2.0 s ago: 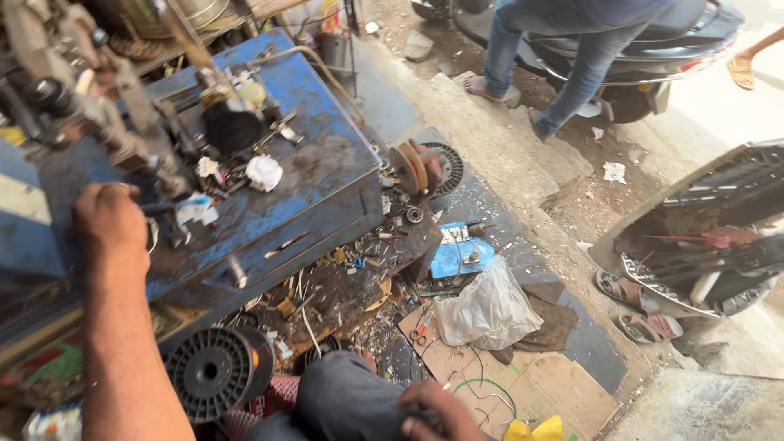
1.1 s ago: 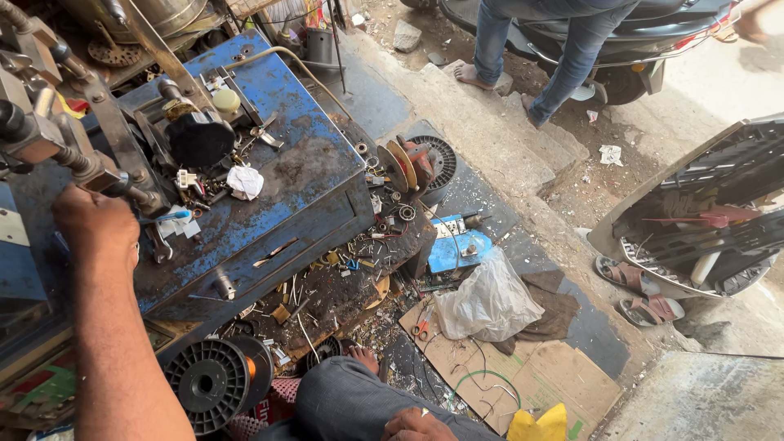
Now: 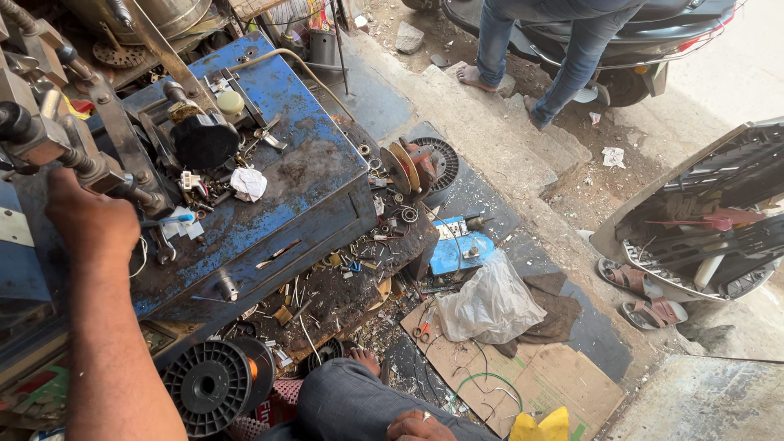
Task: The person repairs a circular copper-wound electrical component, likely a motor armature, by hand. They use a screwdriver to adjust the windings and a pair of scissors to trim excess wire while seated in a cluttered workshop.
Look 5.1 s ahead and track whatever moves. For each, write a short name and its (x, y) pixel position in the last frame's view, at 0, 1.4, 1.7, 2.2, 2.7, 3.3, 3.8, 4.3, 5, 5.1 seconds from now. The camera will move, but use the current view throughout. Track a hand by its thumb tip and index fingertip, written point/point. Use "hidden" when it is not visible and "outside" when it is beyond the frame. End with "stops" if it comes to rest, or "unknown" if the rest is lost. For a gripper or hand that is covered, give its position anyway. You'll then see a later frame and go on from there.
left hand: (98, 197)/(96, 173) outside/(309, 436) outside outside outside outside outside outside outside outside
right hand: (390, 424)/(384, 430) outside outside/(394, 439) outside (367, 437)/outside (447, 404)/(441, 409) (433, 413)/(428, 422) (404, 426)/(395, 433) outside outside

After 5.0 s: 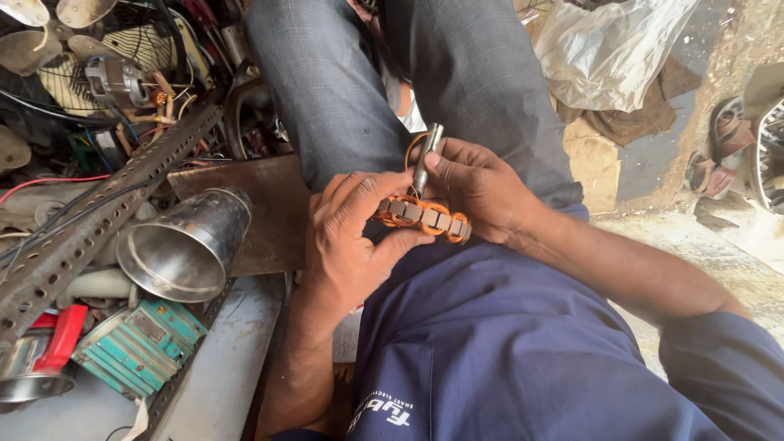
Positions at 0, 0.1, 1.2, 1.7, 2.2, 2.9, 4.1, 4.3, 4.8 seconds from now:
round copper-wound armature with shaft: (420, 213) (417, 215) (397, 216) (397, 213) (396, 209) (387, 210) (337, 230) (362, 230) (377, 219)
left hand: (434, 233)/(408, 178) (429, 231)/(404, 174) (345, 259)/(337, 235) (406, 261)/(416, 231) (372, 267)/(381, 245) (288, 255)/(287, 252) (297, 155)/(293, 130) (359, 209)/(353, 187) (326, 162)/(322, 160)
right hand: (429, 152)/(411, 153) (429, 155)/(411, 156) (411, 193)/(410, 175) (407, 203)/(393, 194) (412, 204)/(400, 192) (418, 134)/(402, 147) (431, 131)/(410, 138) (425, 139)/(402, 152) (391, 147)/(370, 155)

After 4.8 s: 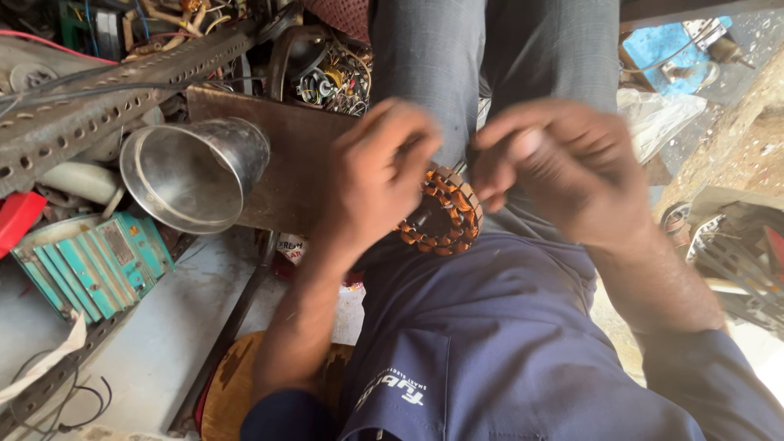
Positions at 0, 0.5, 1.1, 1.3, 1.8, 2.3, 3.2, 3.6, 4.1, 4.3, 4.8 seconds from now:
round copper-wound armature with shaft: (439, 212) (439, 212) (435, 208) (432, 205) (468, 200) stops
left hand: (437, 138)/(435, 134) (384, 177)/(382, 165) (398, 177)/(398, 165) (397, 170)/(399, 157) (314, 193)/(379, 239) (440, 203)/(436, 190) (425, 181)/(426, 172) (353, 181)/(397, 224) (282, 143)/(375, 191) (284, 151)/(382, 185) (424, 182)/(424, 173)
right hand: (535, 146)/(502, 146) (566, 200)/(552, 172) (482, 236)/(478, 155) (439, 218)/(432, 165) (491, 207)/(480, 166) (479, 215)/(471, 170) (481, 208)/(471, 166) stops

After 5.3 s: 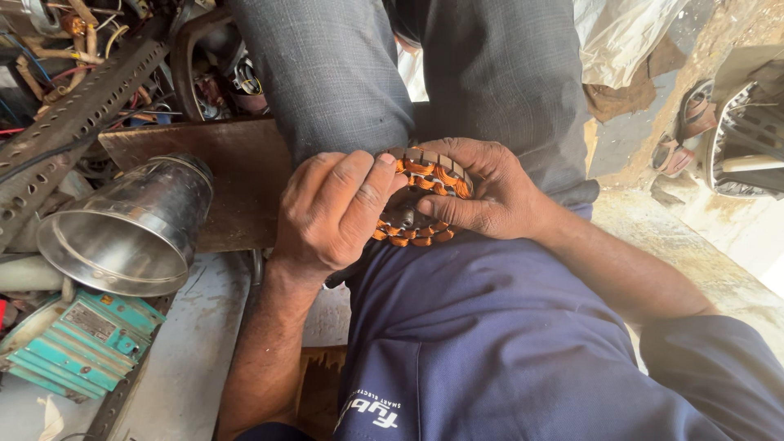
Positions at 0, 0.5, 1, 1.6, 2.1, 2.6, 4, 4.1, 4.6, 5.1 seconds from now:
round copper-wound armature with shaft: (415, 197) (418, 198) (415, 200) (400, 202) (404, 208) (421, 217) (464, 301) (470, 290) (502, 278) (499, 283)
blue-handled screwdriver: hidden hidden hidden hidden hidden hidden (334, 326) (352, 357) (415, 365) (422, 339)
left hand: (402, 174)/(386, 156) (382, 158)/(378, 151) (397, 158)/(385, 159) (319, 196)/(317, 192) (352, 197)/(350, 191) (325, 165)/(321, 152) (363, 266)/(357, 258) (404, 296)/(397, 294) (473, 285)/(471, 286) (476, 275)/(482, 272)
right hand: (428, 209)/(407, 160) (429, 207)/(410, 162) (425, 210)/(405, 163) (422, 185)/(420, 131) (434, 201)/(411, 180) (413, 197)/(402, 143) (450, 287)/(423, 252) (462, 274)/(436, 235) (498, 263)/(466, 211) (491, 267)/(461, 214)

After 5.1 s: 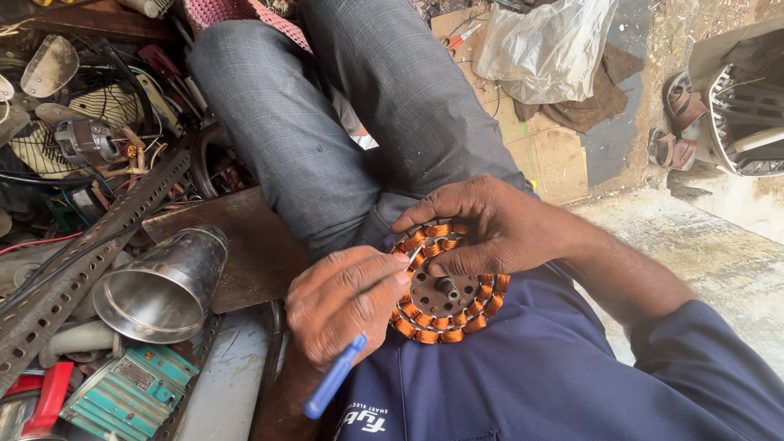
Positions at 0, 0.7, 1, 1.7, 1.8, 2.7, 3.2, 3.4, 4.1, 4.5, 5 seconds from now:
round copper-wound armature with shaft: (448, 283) (422, 258) (356, 228) (324, 255) (320, 251) (322, 260) (322, 260) (322, 260) (285, 276) (240, 316) (240, 316)
blue-handled screwdriver: (360, 337) (270, 325) (268, 297) (261, 272) (243, 268) (289, 250) (353, 177) (379, 283) (102, 407) (231, 280) (280, 236)
left hand: (404, 277)/(399, 272) (319, 278)/(303, 275) (297, 254)/(294, 234) (274, 242)/(268, 227) (259, 243)/(259, 224) (318, 229)/(295, 228) (385, 155)/(369, 163) (408, 266)/(389, 268) (119, 361)/(116, 371) (226, 262)/(217, 279) (289, 236)/(276, 230)
right hand: (434, 270)/(397, 231) (414, 221)/(388, 205) (356, 230)/(330, 200) (342, 226)/(323, 195) (360, 248)/(328, 209) (358, 200)/(344, 188) (493, 58)/(494, 26) (490, 100)/(485, 64) (327, 243)/(298, 221) (354, 142)/(344, 154) (377, 191)/(372, 185)

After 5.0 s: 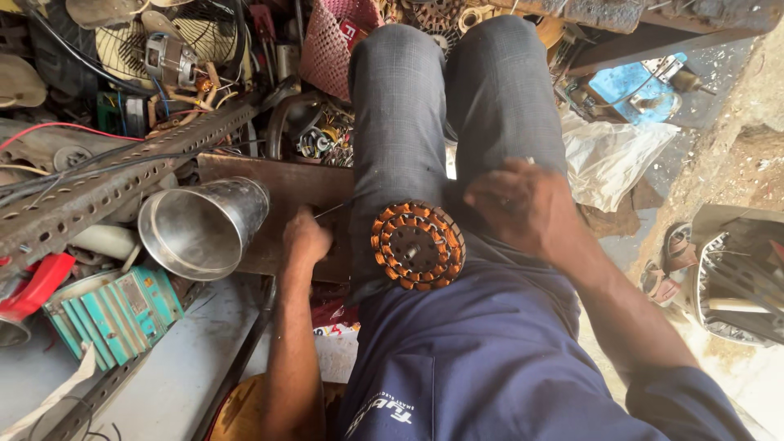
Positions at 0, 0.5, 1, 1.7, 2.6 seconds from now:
blue-handled screwdriver: (318, 217) (335, 219) (335, 219) (335, 219) hidden
left hand: (327, 220)/(315, 211) (449, 242)/(452, 222) (354, 209)/(362, 199) (441, 244)/(454, 225) (395, 219)/(399, 196)
right hand: (471, 203)/(469, 195) (522, 254)/(514, 243) (480, 209)/(482, 171) (507, 237)/(492, 235) (508, 201)/(498, 205)

